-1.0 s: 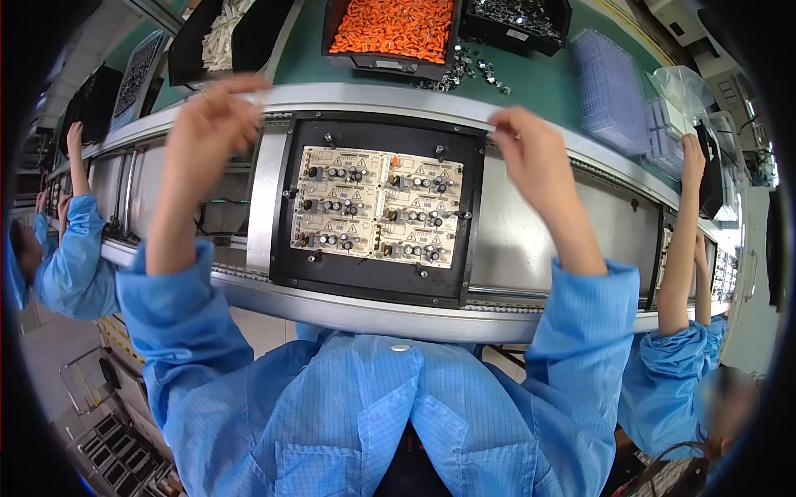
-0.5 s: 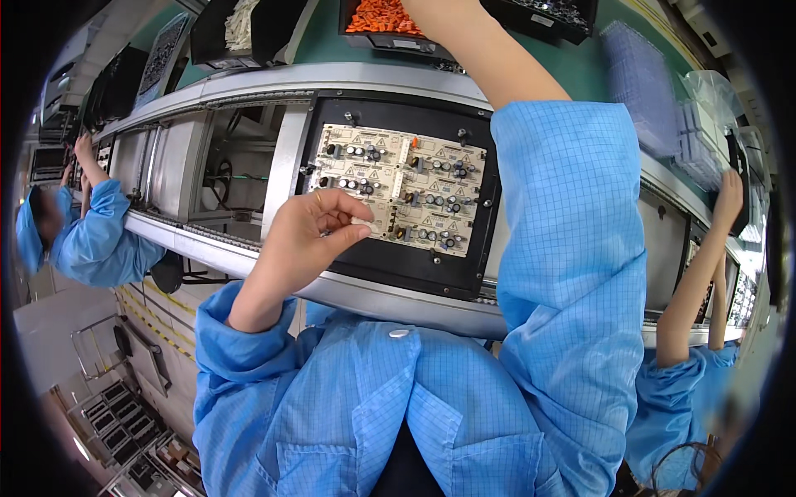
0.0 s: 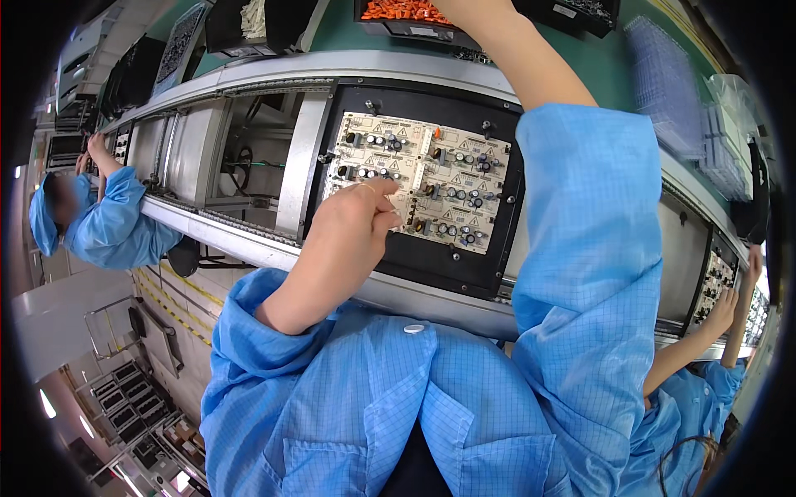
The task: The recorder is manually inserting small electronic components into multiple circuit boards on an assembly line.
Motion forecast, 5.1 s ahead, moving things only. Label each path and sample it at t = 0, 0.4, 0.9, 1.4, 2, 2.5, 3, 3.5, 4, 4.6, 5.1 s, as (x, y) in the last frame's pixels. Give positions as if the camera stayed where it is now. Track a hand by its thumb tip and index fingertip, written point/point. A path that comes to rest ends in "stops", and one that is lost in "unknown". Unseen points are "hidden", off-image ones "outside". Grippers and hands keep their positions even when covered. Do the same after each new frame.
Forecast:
white plastic connector: hidden hidden hidden (413, 212) (429, 211) (444, 213) (453, 215) (463, 218) (472, 221) stops
small orange capacitor: hidden hidden hidden (451, 176) (453, 173) (466, 170) (481, 167) stops
left hand: (391, 214)/(390, 201) (393, 200)/(391, 190) (383, 189)/(387, 182) (390, 216)/(395, 202) (410, 228)/(416, 181) (427, 229)/(444, 193) (439, 228)/(461, 190) (433, 223)/(456, 186) (243, 10)/(240, 4) (241, 10)/(239, 2) (256, 9)/outside
right hand: outside outside (509, 118)/(493, 106) (469, 182)/(453, 167) (468, 181)/(466, 164) (469, 177)/(466, 162) outside outside (451, 5)/outside (490, 214)/(482, 199) (493, 218)/(495, 205)

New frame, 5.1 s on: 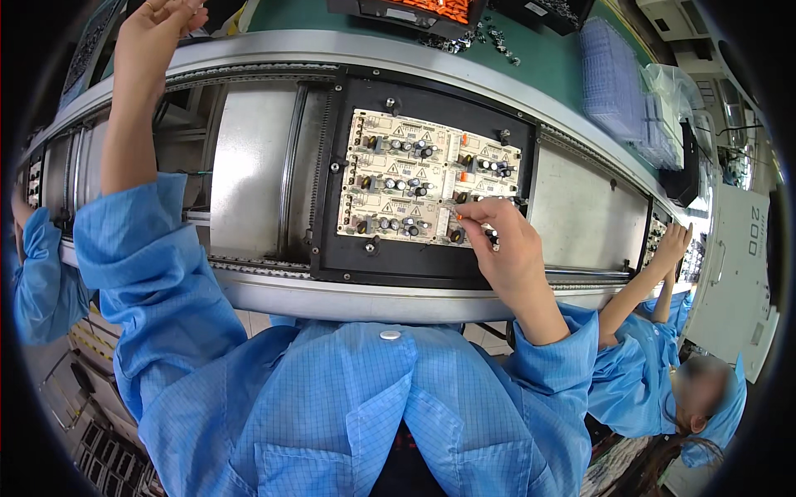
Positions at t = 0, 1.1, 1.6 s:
left hand: outside (329, 107)/(337, 82) (352, 113)/(353, 81)
right hand: (468, 222)/(473, 210) (534, 61)/(534, 42) (517, 33)/(508, 19)

